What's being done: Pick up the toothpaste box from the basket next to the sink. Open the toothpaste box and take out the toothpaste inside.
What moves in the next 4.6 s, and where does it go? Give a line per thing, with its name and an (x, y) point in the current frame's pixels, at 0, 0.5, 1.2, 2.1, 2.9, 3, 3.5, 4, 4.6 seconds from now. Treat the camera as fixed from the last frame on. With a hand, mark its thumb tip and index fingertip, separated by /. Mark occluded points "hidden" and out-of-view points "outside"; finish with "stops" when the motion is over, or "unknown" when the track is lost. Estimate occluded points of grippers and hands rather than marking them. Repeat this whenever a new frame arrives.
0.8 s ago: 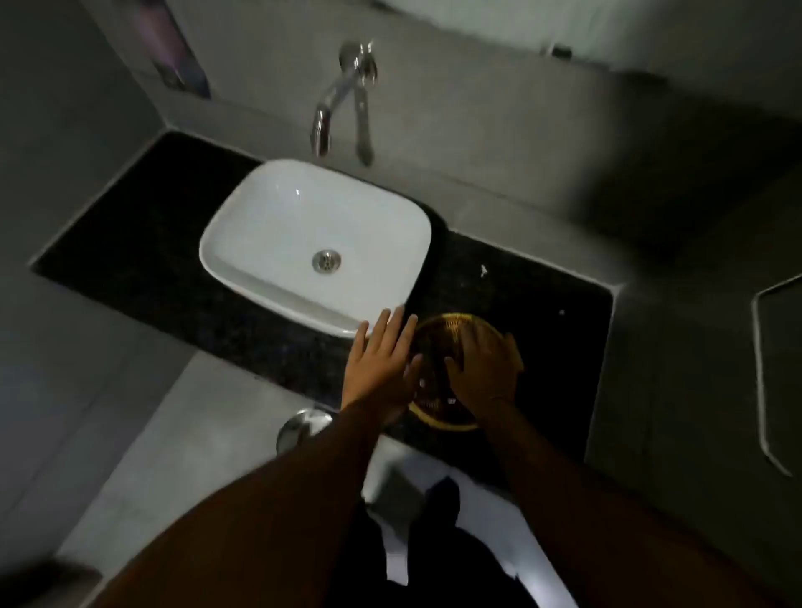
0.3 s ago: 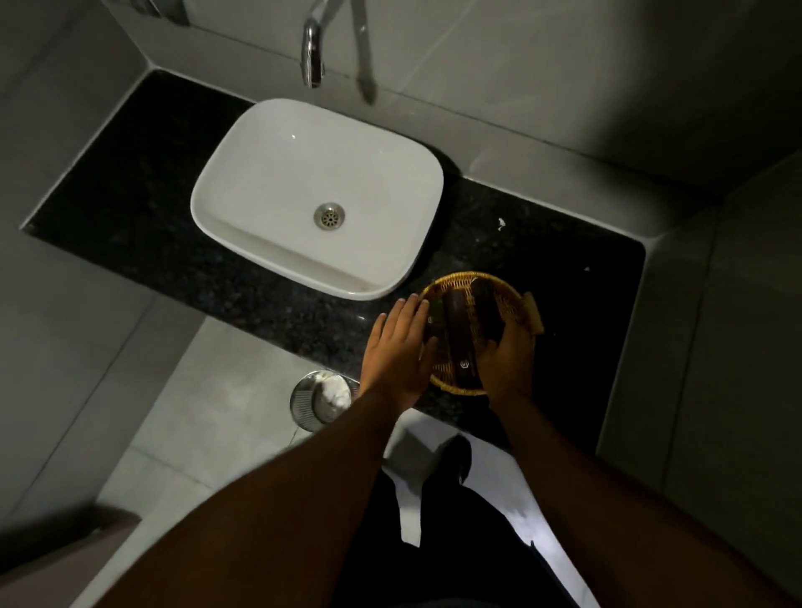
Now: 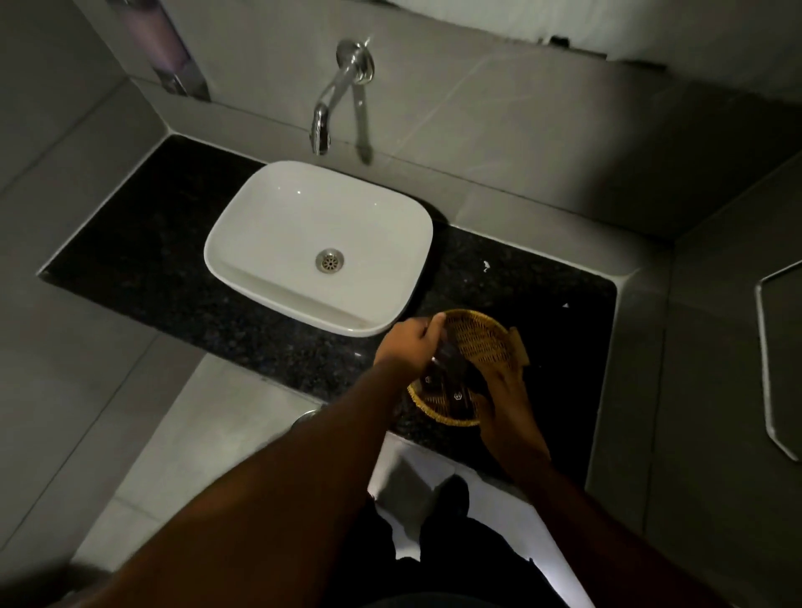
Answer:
long dark toothpaste box: (456, 356) (459, 361) (459, 362) (438, 362) (403, 321) (404, 323) (417, 321) (350, 310) (319, 302)
left hand: (441, 312)/(443, 335) (404, 301)/(419, 310) (433, 396)/(471, 349) (468, 397)/(447, 377) (434, 333)/(413, 332) (436, 333)/(416, 338) (437, 369)/(421, 329) (375, 357)/(367, 320) (355, 329)/(334, 294)
right hand: (482, 399)/(476, 364) (473, 397)/(474, 362) (473, 332)/(455, 346) (415, 402)/(397, 408) (406, 353)/(385, 367) (400, 348)/(376, 359) (397, 370)/(385, 370) (401, 348)/(391, 355) (400, 355)/(393, 331)

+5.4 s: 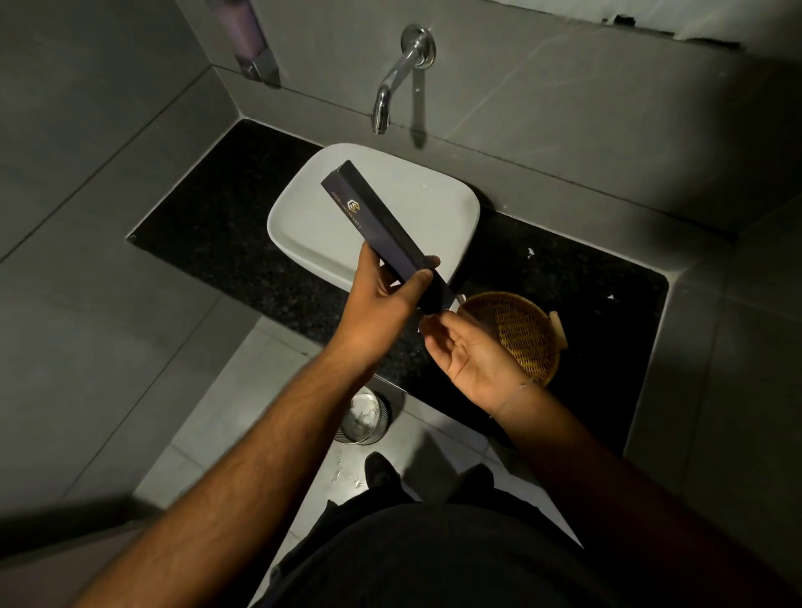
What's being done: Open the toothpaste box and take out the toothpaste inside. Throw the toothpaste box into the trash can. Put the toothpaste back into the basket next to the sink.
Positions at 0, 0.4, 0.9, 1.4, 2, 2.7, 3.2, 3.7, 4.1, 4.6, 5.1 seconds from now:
long dark toothpaste box: (387, 237) (422, 228) (269, 354) (328, 394) (379, 384) hidden hidden hidden hidden hidden hidden
small toothpaste tube: hidden (446, 335) (442, 367) (459, 421) (499, 388) (541, 355) (553, 343) (533, 341) (524, 342) (526, 341) (527, 333)
white toothbrush: hidden hidden (416, 335) (442, 392) (487, 381) (506, 319) (500, 338) (515, 351) (514, 352) (517, 352) (516, 338)
left hand: (420, 277)/(402, 244) (435, 285)/(433, 248) (286, 362)/(289, 364) (325, 403)/(327, 423) (482, 384)/(495, 363) (503, 322)/(510, 319) (499, 333)/(503, 341) (506, 347)/(509, 350) (515, 342)/(515, 352) (522, 334)/(517, 346) (508, 313)/(501, 322)
right hand: (438, 315)/(433, 309) (444, 307)/(425, 306) (436, 352)/(428, 371) (451, 395)/(455, 430) (485, 381)/(479, 396) (543, 364)/(538, 357) (536, 340)/(539, 349) (535, 355)/(528, 356) (528, 351)/(525, 358) (530, 353)/(537, 360) (532, 334)/(529, 349)

